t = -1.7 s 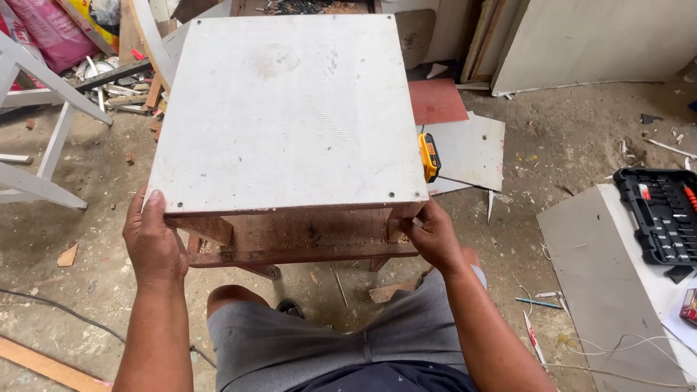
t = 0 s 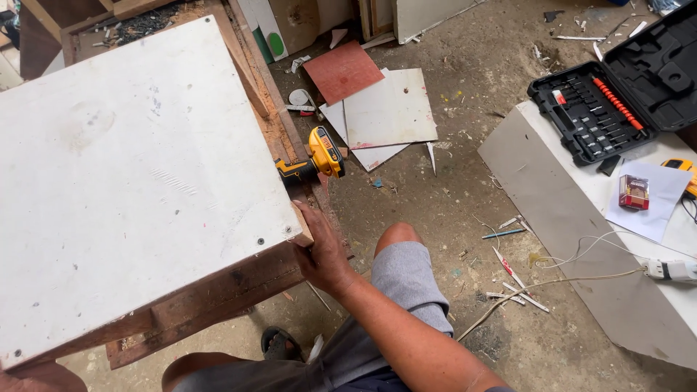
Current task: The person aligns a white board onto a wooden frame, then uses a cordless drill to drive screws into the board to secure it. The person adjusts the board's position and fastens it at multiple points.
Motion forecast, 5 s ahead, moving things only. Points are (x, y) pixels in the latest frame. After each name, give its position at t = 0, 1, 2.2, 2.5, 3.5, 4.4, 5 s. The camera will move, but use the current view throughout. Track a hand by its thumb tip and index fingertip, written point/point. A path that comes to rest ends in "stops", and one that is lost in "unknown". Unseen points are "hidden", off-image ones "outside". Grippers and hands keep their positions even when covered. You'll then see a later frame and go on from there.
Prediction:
left hand: (4, 356)/outside outside outside stops
right hand: (297, 241)/(298, 201) (325, 257)/(323, 217) (318, 256)/(316, 223) (318, 256)/(315, 223) (317, 255)/(316, 224) (321, 254)/(316, 234) (320, 255)/(316, 233)

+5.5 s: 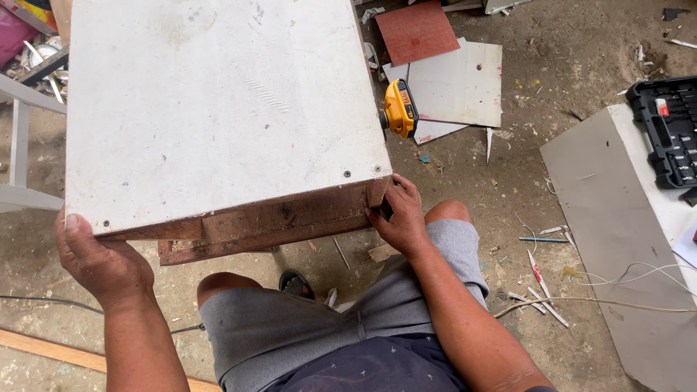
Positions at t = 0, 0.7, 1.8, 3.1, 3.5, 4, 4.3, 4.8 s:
small wooden table frame with white top: (221, 93) (222, 91) (222, 94) (185, 106) (204, 102) (170, 104) (187, 94) (224, 80)
left hand: (75, 220)/(76, 196) (76, 219)/(74, 195) (74, 218)/(79, 197) (48, 234)/(93, 181) (51, 210)/(84, 180) (27, 215)/(86, 180) (26, 216)/(88, 179) (112, 258)/(144, 208)
right hand: (374, 211)/(374, 189) (372, 208)/(372, 192) (370, 209)/(372, 195) (393, 173)/(378, 117) (397, 141)/(390, 159) (372, 159)/(349, 142) (376, 170)/(359, 130) (386, 191)/(391, 156)

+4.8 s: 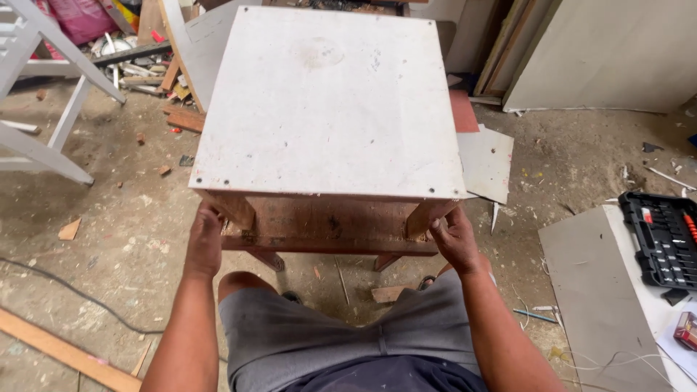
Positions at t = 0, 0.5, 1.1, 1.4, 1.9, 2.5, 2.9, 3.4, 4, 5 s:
left hand: (201, 216)/(223, 186) (258, 232)/(243, 227) (257, 220)/(238, 223) (256, 224)/(230, 220) (256, 225)/(237, 221) stops
right hand: (429, 222)/(437, 194) (412, 236)/(416, 224) stops

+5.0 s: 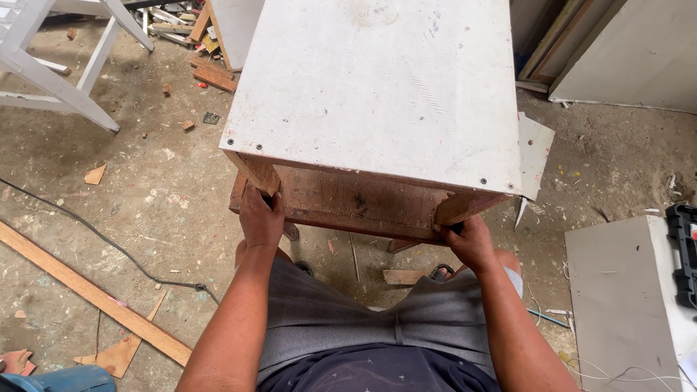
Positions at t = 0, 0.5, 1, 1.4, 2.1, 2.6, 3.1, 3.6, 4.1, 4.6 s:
small wooden table frame with white top: (379, 82) (378, 80) (376, 78) (377, 76) (379, 77) (378, 77) (380, 74) (383, 76) (386, 59) outside
left hand: (277, 194)/(260, 190) (277, 194)/(262, 191) (279, 189)/(248, 173) (269, 165)/(252, 151) (188, 107)/(209, 96) (256, 83)/(243, 73) (257, 56)/(260, 57) (267, 7)/(258, 10) outside outside
right hand: (438, 230)/(444, 219) (439, 230)/(443, 218) (440, 223)/(456, 197) (466, 196)/(530, 162) (522, 128)/(495, 118) (491, 130)/(487, 118) (496, 114)/(489, 103) (509, 60)/(498, 54) (531, 15)/(532, 5) outside

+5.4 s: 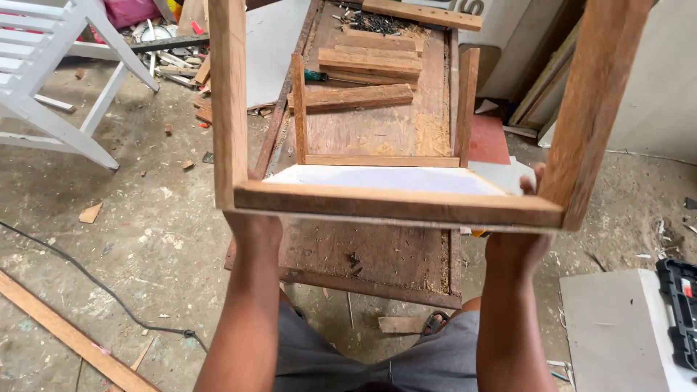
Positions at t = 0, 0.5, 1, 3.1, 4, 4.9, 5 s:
small wooden table frame with white top: (387, 185) (381, 223) (391, 191) (367, 169) (365, 168) (366, 162) (363, 162)
yellow and black cordless drill: (477, 232) (477, 232) hidden (485, 364) (497, 387) (465, 182) (445, 174)
left hand: (214, 189)/(249, 197) (350, 325)/(352, 306) (363, 208)/(355, 215) (361, 220)/(361, 220) (337, 224)/(331, 220) (393, 246)/(396, 220) (393, 246)/(396, 220)
right hand: (548, 196)/(519, 189) (502, 260)/(493, 257) (461, 231)/(457, 223) (482, 386)/(503, 347) outside/(497, 351) (462, 196)/(458, 166) (446, 188)/(435, 159)

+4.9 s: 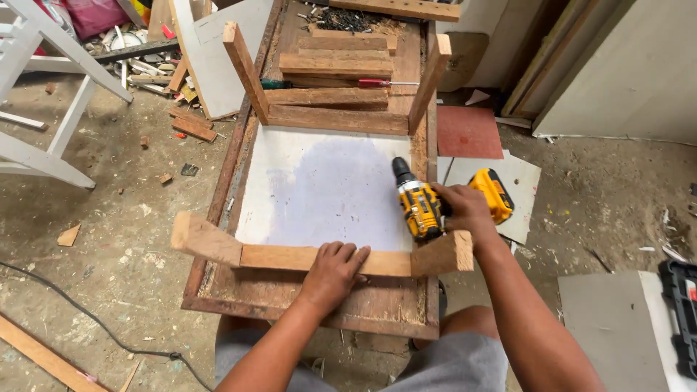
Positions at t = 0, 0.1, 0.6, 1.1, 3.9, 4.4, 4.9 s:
small wooden table frame with white top: (332, 187) (330, 188) (313, 196) (319, 205) (295, 186) stops
yellow and black cordless drill: (441, 204) (421, 194) (399, 185) stops
off-white square board with a hole and pink stains: (510, 194) (510, 194) (510, 194) (510, 194) (510, 194) (537, 219) (694, 258)
left hand: (366, 278)/(368, 250) (366, 278)/(369, 249) (315, 284)/(304, 273) (237, 250)/(237, 249) unknown
right hand: (440, 217)/(434, 186) (423, 208)/(409, 177) (514, 234)/(487, 193) (446, 225)/(451, 223) (479, 227)/(470, 225) (525, 265)/(526, 266) outside

